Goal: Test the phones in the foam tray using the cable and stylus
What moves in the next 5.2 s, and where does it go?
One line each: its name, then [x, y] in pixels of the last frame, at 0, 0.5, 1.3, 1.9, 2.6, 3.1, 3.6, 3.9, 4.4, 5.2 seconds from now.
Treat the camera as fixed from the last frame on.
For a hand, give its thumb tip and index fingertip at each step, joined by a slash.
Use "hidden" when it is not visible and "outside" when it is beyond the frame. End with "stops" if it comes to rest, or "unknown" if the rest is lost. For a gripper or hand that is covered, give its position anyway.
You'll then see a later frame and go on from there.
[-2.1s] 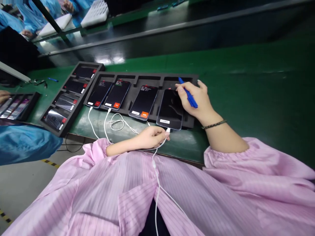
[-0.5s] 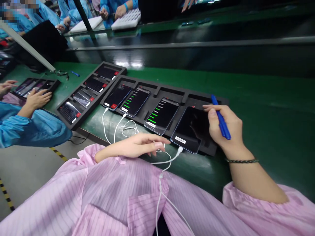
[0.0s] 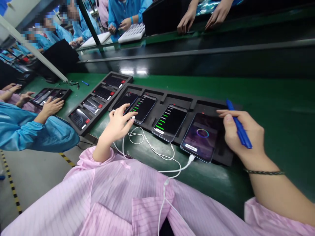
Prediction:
blue stylus pen: [239, 125] [242, 124] [243, 124] [243, 124] [244, 125] [243, 124] [233, 140] [238, 132] [243, 146] [246, 141]
white earphone cable: [170, 159] [170, 159] [170, 159] [170, 159] [170, 159] [170, 159] [170, 159] [170, 159] [170, 159] [176, 162]
left hand: [133, 119]/[137, 114] [127, 105]/[129, 100] [138, 102]/[139, 99] [138, 115]/[139, 107] [122, 103]/[121, 99] [167, 139]/[167, 122] [160, 146]/[163, 129] [164, 133]/[164, 117] [163, 125]/[163, 108] [176, 167]/[166, 154]
right hand: [222, 118]/[218, 118] [225, 116]/[221, 117] [225, 116]/[222, 118] [228, 115]/[223, 119] [228, 116]/[222, 120] [228, 116]/[222, 119] [211, 131]/[205, 131] [221, 124]/[214, 122] [221, 136]/[214, 134] [229, 132]/[215, 129]

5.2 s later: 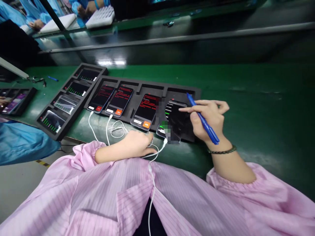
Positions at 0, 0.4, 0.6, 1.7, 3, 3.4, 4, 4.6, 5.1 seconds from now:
blue stylus pen: [203, 119] [192, 128] [193, 127] [198, 117] [155, 98] [156, 98] [157, 99] [162, 97] [209, 86]
white earphone cable: [155, 147] [155, 152] [154, 149] [145, 150] [138, 140] [135, 138] [139, 140] [143, 142] [150, 173]
left hand: [155, 151]/[147, 141] [153, 150]/[143, 148] [152, 145]/[143, 143] [132, 132]/[130, 134] [137, 124]/[128, 136] [137, 124]/[126, 136] [133, 129]/[132, 139] [134, 128]/[132, 139] [149, 171]/[154, 175]
right hand: [191, 113]/[182, 112] [176, 122]/[170, 123] [179, 122]/[171, 121] [186, 114]/[184, 114] [143, 102]/[153, 100] [144, 102]/[154, 100] [145, 102]/[155, 101] [147, 99]/[154, 99] [196, 84]/[200, 86]

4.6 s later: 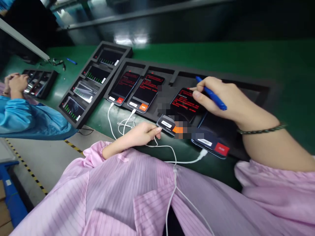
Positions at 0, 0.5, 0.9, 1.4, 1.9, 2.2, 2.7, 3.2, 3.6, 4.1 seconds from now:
blue stylus pen: [212, 94] outside [306, 97] [314, 95] outside outside outside [312, 93] [314, 93] [307, 97]
white earphone cable: [170, 147] [173, 178] [176, 183] [194, 185] [167, 186] [160, 204] [187, 214] [203, 227] [188, 149] [188, 149]
white charging cable bundle: [190, 162] [190, 162] [190, 162] [190, 162] [190, 162] [190, 162] [190, 162] [190, 162] [190, 162] [199, 154]
left hand: [160, 129]/[156, 141] [181, 189]/[186, 193] [190, 197]/[186, 191] outside/[206, 215] [177, 180]/[171, 180] [181, 189]/[165, 184] [199, 203]/[173, 193] [210, 209]/[189, 209] [199, 179]/[201, 181] [212, 158]/[190, 152]
right hand: [188, 95]/[195, 95] [300, 76]/[301, 80] [278, 91]/[279, 93] [285, 87]/[286, 89] [293, 85]/[293, 87] [297, 85]/[295, 87] [285, 90]/[277, 89] [287, 90]/[279, 89] [288, 89]/[280, 88] [283, 90]/[282, 91]

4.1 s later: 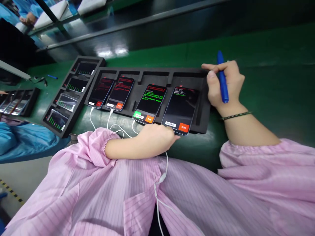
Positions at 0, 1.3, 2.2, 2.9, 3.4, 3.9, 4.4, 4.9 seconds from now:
blue stylus pen: [222, 77] [220, 82] [223, 81] [223, 80] [222, 80] [213, 87] [155, 124] [163, 116]
white charging cable bundle: [170, 136] [99, 123] [87, 119] [71, 121] [83, 125] [96, 129] [103, 125] [107, 132]
left hand: [178, 137]/[163, 136] [114, 112]/[113, 116] [95, 110]/[95, 114] [73, 107]/[73, 111] unknown
right hand: [207, 74]/[210, 75] [203, 81]/[207, 84] [206, 80]/[212, 80] [207, 80]/[211, 79] [209, 77]/[209, 81] [196, 84]/[198, 86] [141, 124]/[142, 123] [146, 121]/[153, 116]

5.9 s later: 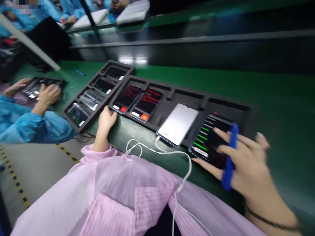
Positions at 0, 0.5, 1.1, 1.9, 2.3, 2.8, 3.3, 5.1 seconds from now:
blue stylus pen: [230, 156] [299, 170] [278, 181] [287, 183] [289, 184] [290, 188] [236, 155] hidden
black foam tray: [170, 115] [185, 113] [188, 110] stops
left hand: [114, 113]/[113, 111] [122, 117]/[122, 114] [123, 109]/[123, 110] [123, 110]/[122, 109] [123, 110]/[122, 110] [123, 109]/[122, 110] [123, 110]/[123, 110] [125, 112]/[126, 114]
right hand: [195, 157]/[215, 155] outside/[261, 165] [216, 141]/[219, 143] [219, 144]/[222, 155] [220, 145]/[221, 154] [222, 147]/[222, 155] [215, 128]/[206, 126] unknown

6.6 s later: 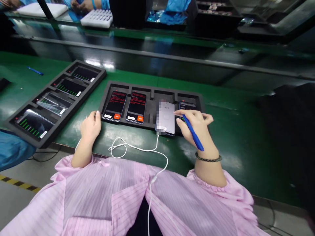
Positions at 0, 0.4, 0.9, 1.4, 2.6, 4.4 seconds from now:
blue stylus pen: [193, 132] [190, 120] [191, 122] [185, 127] [207, 144] [207, 111]
white earphone cable: [165, 156] [165, 156] [165, 156] [165, 156] [166, 156] [183, 160]
smartphone with white label: [188, 107] [188, 107] [188, 107] [188, 107] [189, 117] [184, 117]
left hand: [97, 113]/[97, 114] [96, 113]/[97, 114] [96, 112]/[96, 114] [96, 112]/[96, 113] [162, 134]/[152, 135] [187, 141]/[179, 144]
right hand: [178, 119]/[173, 115] [177, 113]/[169, 108] [178, 111]/[169, 110] [169, 115]/[161, 113] [187, 129]/[184, 126] [196, 99]/[196, 104]

